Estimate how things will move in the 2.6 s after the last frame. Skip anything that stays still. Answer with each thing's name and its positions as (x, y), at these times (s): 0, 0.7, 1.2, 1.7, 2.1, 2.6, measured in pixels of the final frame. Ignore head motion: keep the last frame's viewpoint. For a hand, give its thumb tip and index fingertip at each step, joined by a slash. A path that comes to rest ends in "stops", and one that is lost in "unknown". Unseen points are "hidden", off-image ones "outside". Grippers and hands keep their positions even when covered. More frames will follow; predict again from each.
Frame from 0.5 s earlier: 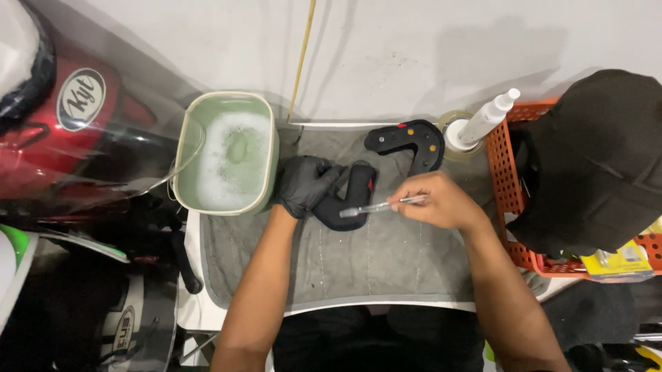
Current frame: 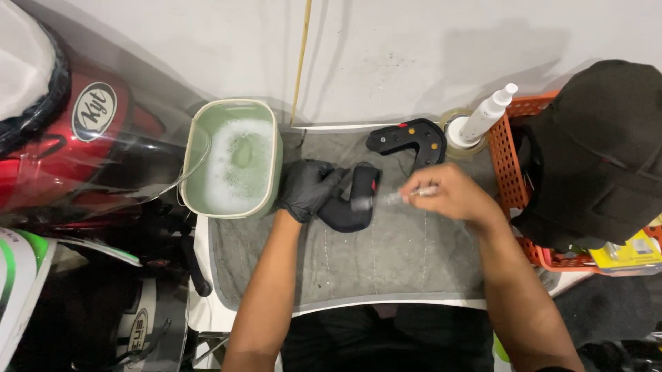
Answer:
clear plastic toothbrush: (394, 197) (402, 170) (404, 166) (387, 205) (392, 205) (402, 206)
right hand: (406, 201)/(401, 197) (416, 176)/(414, 170) (410, 171)/(408, 167) (398, 206)/(395, 204) (403, 210)/(400, 204) (412, 208)/(410, 201)

